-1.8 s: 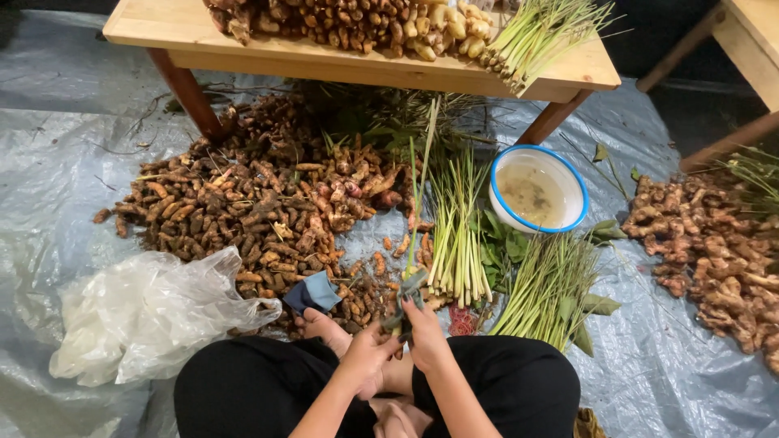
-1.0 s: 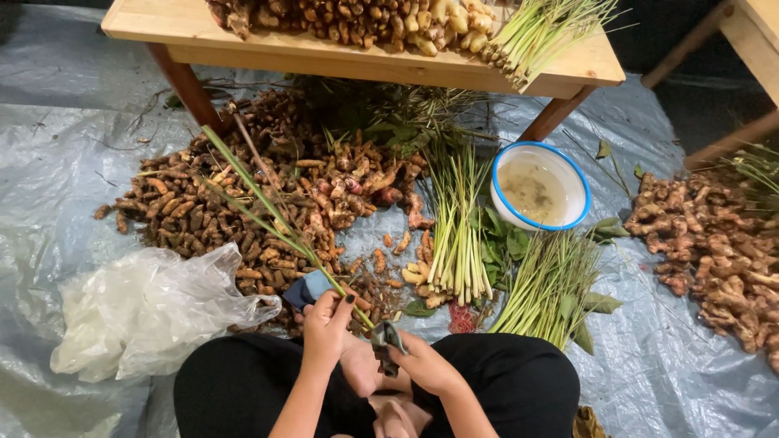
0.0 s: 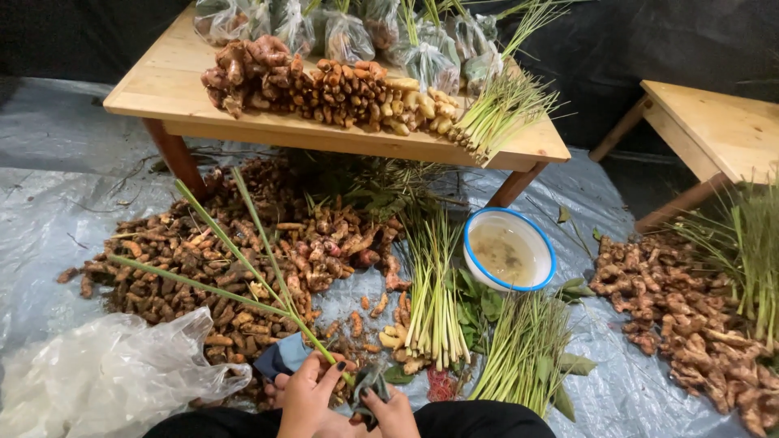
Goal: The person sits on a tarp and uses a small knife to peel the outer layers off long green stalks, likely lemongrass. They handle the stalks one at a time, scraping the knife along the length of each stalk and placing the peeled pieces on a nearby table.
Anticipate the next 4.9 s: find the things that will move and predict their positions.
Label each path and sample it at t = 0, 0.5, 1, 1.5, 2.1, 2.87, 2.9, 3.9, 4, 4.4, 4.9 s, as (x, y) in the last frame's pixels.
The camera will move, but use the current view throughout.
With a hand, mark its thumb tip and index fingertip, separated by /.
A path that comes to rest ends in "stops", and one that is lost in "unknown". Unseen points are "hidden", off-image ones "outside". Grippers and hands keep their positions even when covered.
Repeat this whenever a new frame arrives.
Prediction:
dark grey-green wiping cloth: (369, 388) (362, 387) (372, 391) (380, 406) (405, 371) (375, 372) (377, 371) (397, 375) (398, 370) (377, 382) (374, 387)
lemongrass stalk with branching leaves and a dry blade: (280, 302) (280, 291) (327, 272) (352, 273) (353, 268) (332, 318) (335, 318) (303, 299) (320, 284) (282, 268) (307, 271)
left hand: (339, 359)/(344, 361) (337, 359)/(344, 362) (348, 349)/(357, 351) (365, 353)/(375, 335) (365, 348)/(372, 332) (361, 349)/(351, 368) (361, 350)/(343, 379) (334, 329)/(345, 318) (367, 344)/(372, 327) (351, 334)/(360, 341) (354, 337)/(357, 323)
right hand: (362, 386)/(360, 394) (362, 381)/(363, 393) (371, 394)/(352, 377) (365, 397)/(358, 405) (414, 360)/(410, 343) (367, 357)/(355, 344) (366, 358)/(352, 346) (395, 364)/(385, 366) (397, 360)/(385, 359) (371, 371)/(368, 347) (368, 371)/(360, 368)

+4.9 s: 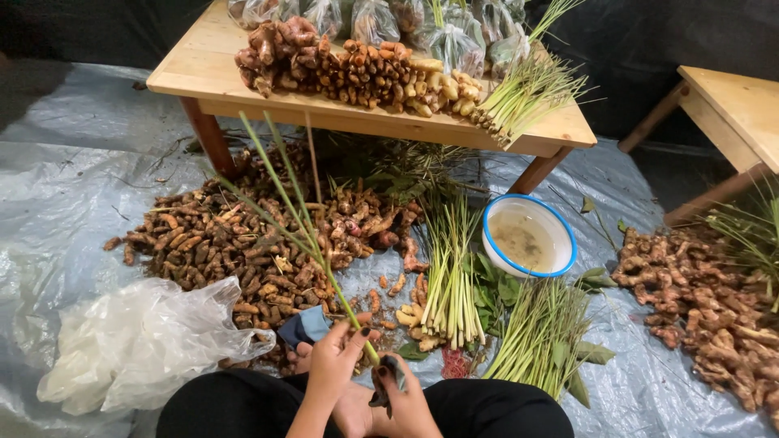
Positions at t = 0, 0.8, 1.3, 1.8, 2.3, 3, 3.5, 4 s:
dark grey-green wiping cloth: (386, 381) (418, 341) (394, 331) (440, 326) (463, 304) (446, 331) (373, 361) (332, 407)
lemongrass stalk with branching leaves and a dry blade: (323, 262) (402, 249) (448, 267) (451, 314) (419, 349) (326, 289) (394, 295) (280, 316)
left hand: (367, 330)/(371, 316) (377, 333)/(385, 343) (386, 353)/(394, 358) (387, 385)/(376, 402) (338, 425)/outside (303, 389)/(321, 380) (367, 394)/(356, 415) (312, 348)/(325, 347)
right hand: (380, 365)/(372, 361) (439, 325)/(422, 311) (408, 336)/(400, 322) (448, 318)/(441, 317) (470, 293)/(466, 290) (456, 328)/(452, 326) (385, 354)/(378, 341) (341, 392)/(343, 405)

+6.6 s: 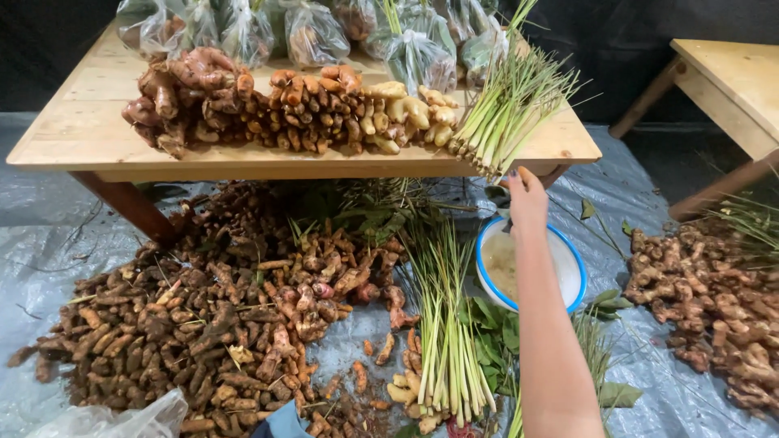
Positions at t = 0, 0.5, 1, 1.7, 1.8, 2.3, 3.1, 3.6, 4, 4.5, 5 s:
dark grey-green wiping cloth: (500, 197) (493, 185) (510, 241) (466, 370) (464, 366) (469, 367) (423, 375) (403, 374) (427, 370) (437, 367) (460, 339)
slender pale green lemongrass stalk: hidden hidden hidden hidden hidden (420, 302) (373, 342) (404, 381) (416, 394) (420, 399) (423, 401)
right hand: (514, 173)/(524, 168) (506, 159)/(515, 149) (535, 220)/(518, 221) (473, 364)/(479, 360) (469, 367)/(479, 362) (473, 363)/(478, 367) (428, 373)/(425, 361) (421, 377)/(410, 372) (434, 371)/(423, 366) (437, 370)/(429, 359) (463, 335)/(451, 335)

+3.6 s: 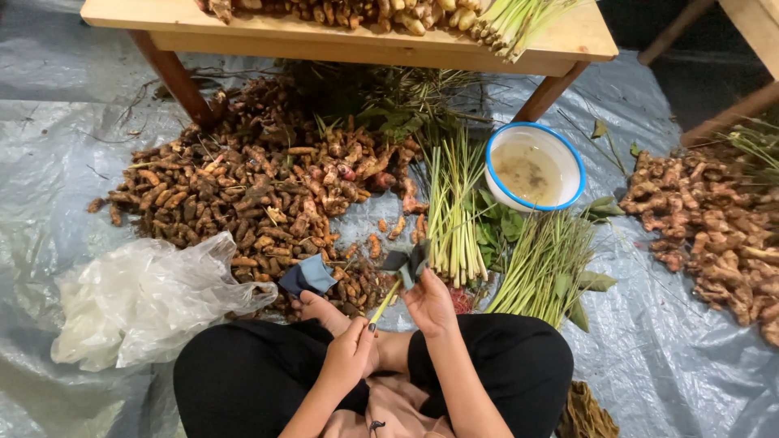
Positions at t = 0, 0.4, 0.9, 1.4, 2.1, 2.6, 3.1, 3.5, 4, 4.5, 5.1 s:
dark grey-green wiping cloth: (408, 263) (429, 264) (438, 262) (461, 241) (534, 198) (406, 279) (429, 265) (406, 293) (411, 308) (386, 322) (398, 324)
slender pale green lemongrass stalk: (408, 268) (417, 280) (421, 285) (423, 287) (375, 283) (395, 245) (442, 234) (422, 221) (390, 205) (326, 223) (356, 204)
left hand: (369, 329)/(371, 336) (375, 336)/(381, 351) (373, 343)/(378, 364) (361, 351)/(368, 369) (321, 354)/(325, 377) (361, 324)/(369, 339) (396, 343)/(405, 342) (408, 335)/(400, 335) (378, 317)/(377, 300) (375, 293)/(389, 287) (392, 300)/(403, 288)
right hand: (423, 266)/(414, 262) (435, 265)/(426, 261) (437, 263)/(432, 256) (464, 238)/(453, 238) (536, 192)/(532, 189) (424, 279)/(428, 280) (444, 240)/(432, 248) (416, 266)/(409, 265) (414, 296)/(406, 298) (387, 316)/(378, 312) (393, 310)/(388, 304)

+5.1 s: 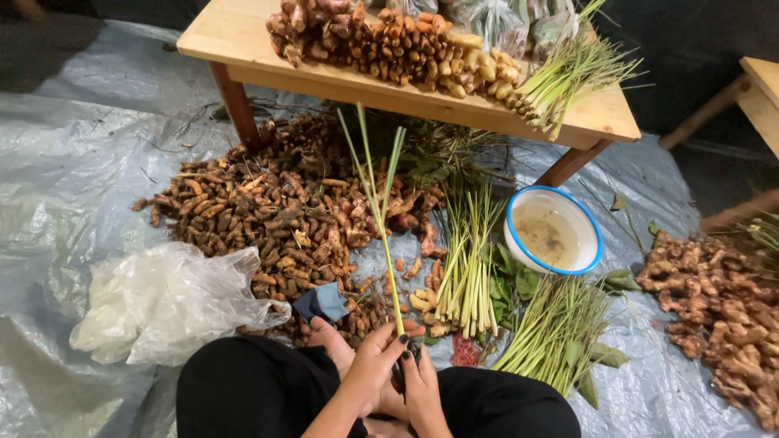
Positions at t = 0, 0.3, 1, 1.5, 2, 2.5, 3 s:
dark grey-green wiping cloth: (407, 361) (400, 359) (421, 336) (463, 322) (515, 298) (583, 267) (433, 329)
slender pale green lemongrass stalk: (383, 237) (382, 225) (479, 272) (460, 325) (458, 345) (417, 299) (458, 249)
left hand: (406, 335)/(419, 324) (406, 328)/(413, 322) (404, 359)/(403, 363) (392, 387)/(387, 399) (368, 407)/(371, 423) (342, 365)/(344, 384) (402, 345)/(409, 358)
right hand: (404, 346)/(399, 340) (403, 348)/(401, 360) (425, 335)/(422, 325) (473, 315)/(470, 313) (522, 293)/(515, 287) (592, 268)/(584, 259) (449, 325)/(439, 319)

